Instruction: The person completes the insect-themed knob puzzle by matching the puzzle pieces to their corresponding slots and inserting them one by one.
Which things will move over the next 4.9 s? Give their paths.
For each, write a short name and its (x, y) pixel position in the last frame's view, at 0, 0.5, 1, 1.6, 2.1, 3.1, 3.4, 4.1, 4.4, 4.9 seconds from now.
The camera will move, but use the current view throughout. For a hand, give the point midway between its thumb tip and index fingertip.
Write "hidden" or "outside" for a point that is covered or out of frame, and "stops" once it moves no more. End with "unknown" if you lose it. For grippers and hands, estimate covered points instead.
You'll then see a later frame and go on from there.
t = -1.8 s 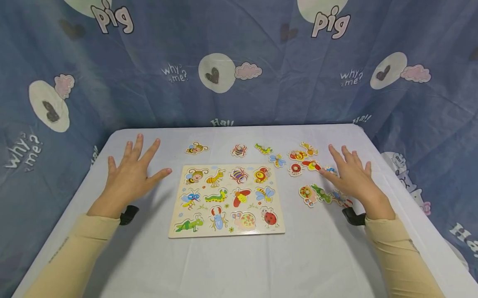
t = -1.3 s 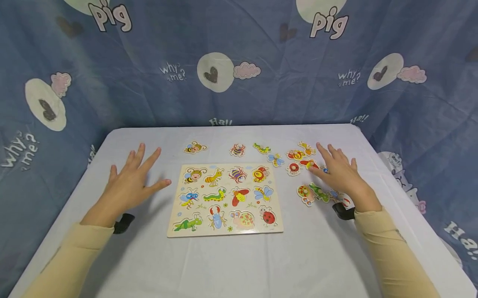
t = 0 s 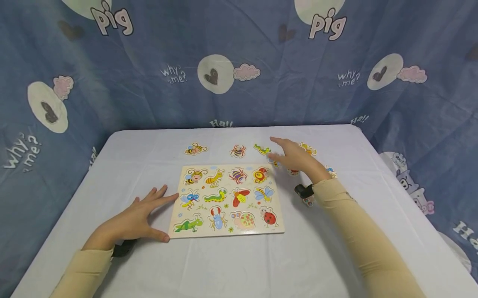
bee puzzle piece: (196, 149) (196, 149) (196, 149) (196, 149) (196, 149) (193, 150) (193, 150) (194, 148) (199, 148) (204, 159)
right hand: (262, 146) (239, 144) (215, 143) (197, 146) (194, 146) (188, 149) (187, 149) (190, 146) (194, 147) (199, 159)

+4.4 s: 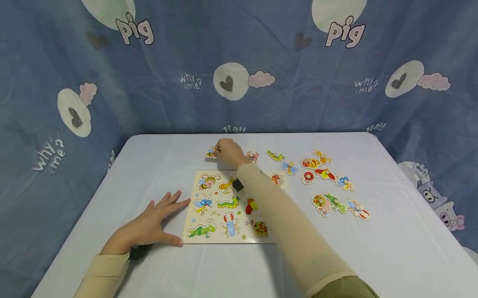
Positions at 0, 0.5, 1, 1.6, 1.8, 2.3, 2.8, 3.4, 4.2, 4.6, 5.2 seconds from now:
bee puzzle piece: (213, 153) (218, 164) (220, 173) (209, 180) stops
right hand: (208, 152) (212, 164) (214, 173) (206, 180) (205, 181) (200, 182) (199, 182) (199, 182) (218, 169) (235, 162) (264, 157)

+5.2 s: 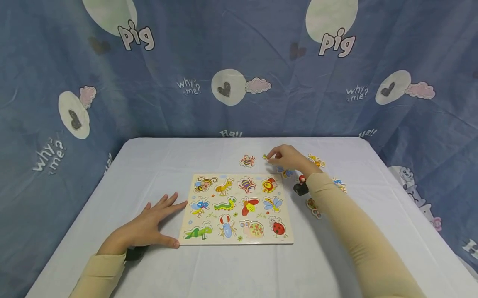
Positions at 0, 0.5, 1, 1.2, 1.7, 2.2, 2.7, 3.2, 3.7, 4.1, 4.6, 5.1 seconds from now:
right hand: (260, 160) (277, 158) (290, 157) (295, 157) (306, 159) (308, 161) (311, 161) (313, 163) (312, 162) (313, 162) (312, 160) (308, 157)

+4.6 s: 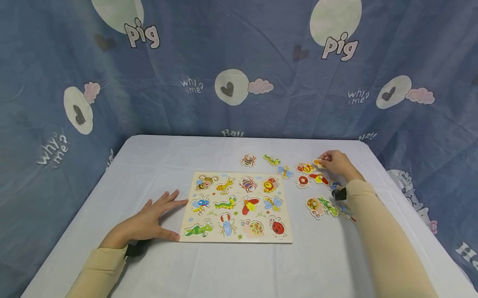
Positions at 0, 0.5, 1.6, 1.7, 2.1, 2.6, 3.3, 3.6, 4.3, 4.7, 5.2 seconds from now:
orange ant puzzle piece: (320, 163) (316, 160) (306, 158) (305, 158) (300, 158) (293, 158) (282, 159) (277, 159) (266, 163) (258, 167) (247, 172)
right hand: (312, 161) (308, 159) (299, 156) (298, 156) (293, 156) (287, 156) (276, 157) (272, 157) (259, 161) (251, 165) (242, 170)

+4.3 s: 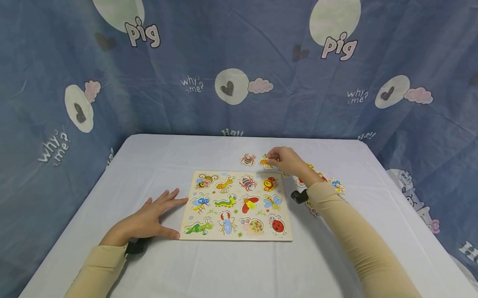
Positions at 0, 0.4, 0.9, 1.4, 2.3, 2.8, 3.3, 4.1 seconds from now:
orange ant puzzle piece: (266, 162) (257, 166) (247, 171) (237, 176) (227, 183) (223, 185) stops
right hand: (259, 160) (251, 164) (241, 168) (232, 173) (222, 180) (219, 182) stops

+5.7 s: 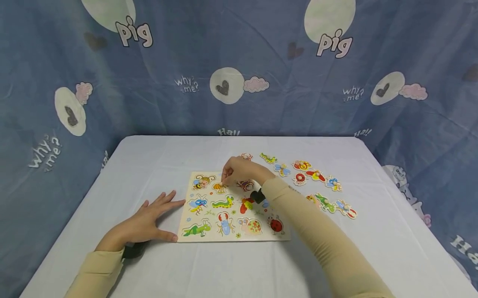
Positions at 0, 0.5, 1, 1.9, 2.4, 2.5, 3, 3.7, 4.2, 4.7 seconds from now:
right hand: (217, 182) (225, 165) (233, 156) (236, 158) (237, 159) (237, 160) stops

